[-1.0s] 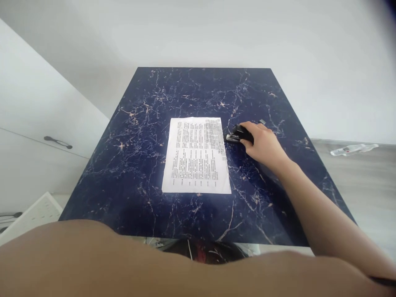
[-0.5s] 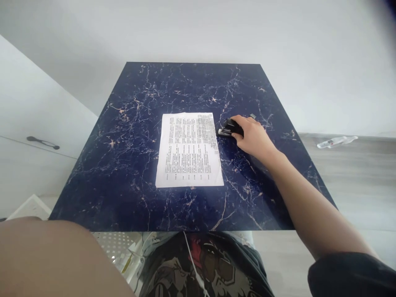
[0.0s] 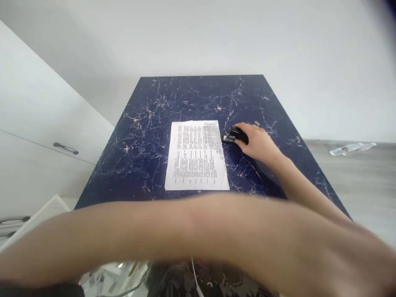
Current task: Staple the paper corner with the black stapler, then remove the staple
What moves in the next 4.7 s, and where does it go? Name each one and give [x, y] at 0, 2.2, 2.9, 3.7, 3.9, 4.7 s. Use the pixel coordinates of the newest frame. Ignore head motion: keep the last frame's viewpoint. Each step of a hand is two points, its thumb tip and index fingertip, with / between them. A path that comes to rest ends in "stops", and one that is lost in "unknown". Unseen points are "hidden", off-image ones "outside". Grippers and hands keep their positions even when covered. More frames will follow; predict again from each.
printed white paper sheets: [196, 155] [238, 168] [153, 160] [199, 158] stops
black stapler with orange button: [237, 136] [240, 176] [152, 164] [200, 162] [201, 162] [204, 153]
left hand: [197, 159]/[199, 148] [121, 113]/[128, 119] [51, 124]/[72, 137] [126, 111]/[127, 129] [170, 116]/[170, 129] [178, 119]/[190, 125]
right hand: [238, 140]/[233, 128] [221, 140]/[224, 124] [141, 133]/[144, 120] [197, 147]/[189, 135] [199, 148]/[189, 135] [209, 163]/[207, 157]

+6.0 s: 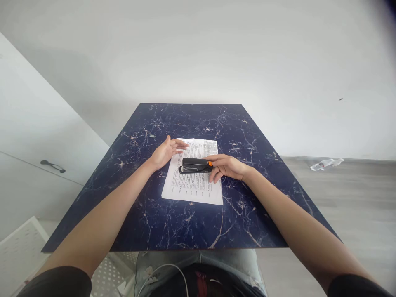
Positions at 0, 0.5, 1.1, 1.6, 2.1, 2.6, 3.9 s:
black stapler with orange button: [196, 166] [196, 166] [202, 157] [202, 150] [199, 161] [198, 169] [197, 167]
left hand: [171, 135]/[185, 145] [168, 133]/[185, 145] [168, 133]/[180, 139] [182, 147]/[184, 144] [170, 138]/[172, 135] [197, 161]/[198, 158] [151, 143]/[153, 138]
right hand: [212, 165]/[200, 161] [212, 166]/[200, 161] [207, 160]/[204, 155] [212, 160]/[202, 159] [203, 163]/[204, 159] [204, 166]/[204, 158] [242, 144]/[236, 140]

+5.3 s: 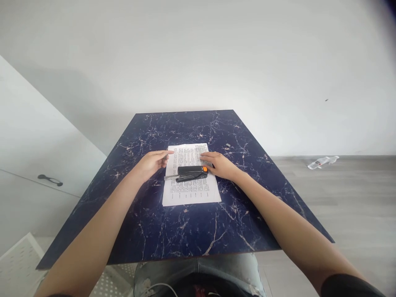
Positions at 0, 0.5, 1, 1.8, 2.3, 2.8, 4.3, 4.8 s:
printed white paper sheets: [191, 174] [191, 174] [191, 174] [191, 174] [191, 179] [192, 174] [188, 171] [185, 164]
black stapler with orange button: [192, 172] [192, 174] [193, 174] [192, 173] [194, 177] [191, 173] [223, 167] [224, 166]
left hand: [168, 154]/[172, 153] [175, 174]/[178, 169] [176, 179]/[180, 176] [166, 178]/[170, 175] [185, 181]/[177, 185] [174, 166]/[173, 168] [171, 162]/[170, 160] [170, 160]/[175, 159]
right hand: [205, 165]/[198, 160] [205, 165]/[200, 162] [205, 165]/[199, 162] [205, 179]/[200, 168] [203, 174]/[200, 167] [190, 179]/[184, 165] [220, 173]/[219, 168] [218, 171]/[218, 168]

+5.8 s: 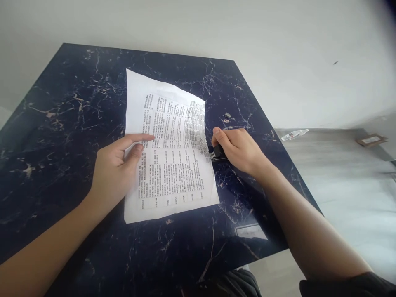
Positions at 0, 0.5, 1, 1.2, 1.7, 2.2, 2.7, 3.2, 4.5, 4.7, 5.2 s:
printed white paper sheets: [170, 150] [173, 152] [176, 154] [178, 157] [181, 159] [182, 160] [183, 158] [177, 164] [161, 174] [161, 174] [158, 172]
black stapler with orange button: [220, 150] [220, 151] [219, 151] [219, 151] [218, 151] [219, 150] [231, 149] [225, 142] [213, 142] [176, 160] [149, 155]
right hand: [214, 128]/[217, 149] [214, 130]/[217, 150] [211, 130]/[217, 150] [211, 130]/[216, 149] [212, 130]/[216, 150] [212, 131]/[217, 150] [206, 138]/[215, 156] [230, 119]/[234, 141] [214, 154]/[219, 148] [181, 177]/[188, 173] [134, 169]/[138, 158]

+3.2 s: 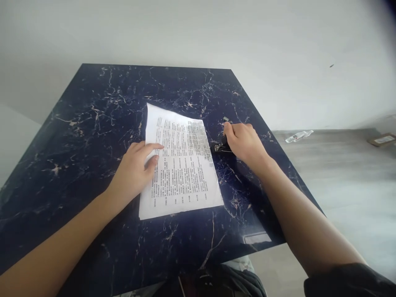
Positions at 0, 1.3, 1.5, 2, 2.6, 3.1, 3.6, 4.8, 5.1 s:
printed white paper sheets: [179, 163] [166, 172] [166, 172] [163, 171] [208, 180] [230, 174] [230, 174] [109, 168] [116, 169]
black stapler with orange button: [225, 144] [213, 144] [179, 161] [155, 156] [197, 165] [228, 169] [228, 169] [103, 164] [106, 162]
left hand: [158, 156]/[163, 148] [161, 161]/[166, 147] [151, 155]/[164, 146] [110, 141]/[120, 139] [115, 143]/[122, 139] [114, 142]/[122, 137] [111, 142]/[122, 140] unknown
right hand: [226, 122]/[231, 142] [212, 153]/[217, 148] [183, 173]/[189, 169] [143, 167]/[146, 158] [200, 182]/[193, 168] [259, 118]/[247, 125] [207, 133]/[209, 117] [74, 125]/[78, 115] [87, 143]/[89, 132]

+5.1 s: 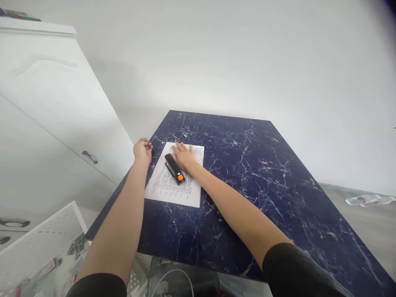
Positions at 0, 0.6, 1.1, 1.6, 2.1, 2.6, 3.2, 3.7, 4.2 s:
black stapler with orange button: [175, 168] [174, 168] [173, 169] [184, 160] [185, 156] [184, 165] [184, 169] stops
small strip of staples: hidden hidden hidden hidden hidden hidden [147, 144] [153, 145] [155, 145]
left hand: [149, 144]/[146, 142] [160, 136]/[165, 141] [153, 131]/[169, 143] [161, 134]/[171, 143] [168, 140]/[179, 141] [135, 136]/[136, 148] [131, 135]/[147, 129] [131, 137]/[155, 129] [132, 139]/[154, 134]
right hand: [173, 154]/[172, 147] [179, 178]/[176, 167] [177, 177]/[176, 167] [188, 166]/[188, 167] [194, 164]/[184, 160] [186, 172]/[187, 170] [185, 138]/[180, 133] [178, 137]/[175, 136] [155, 145]/[146, 144]

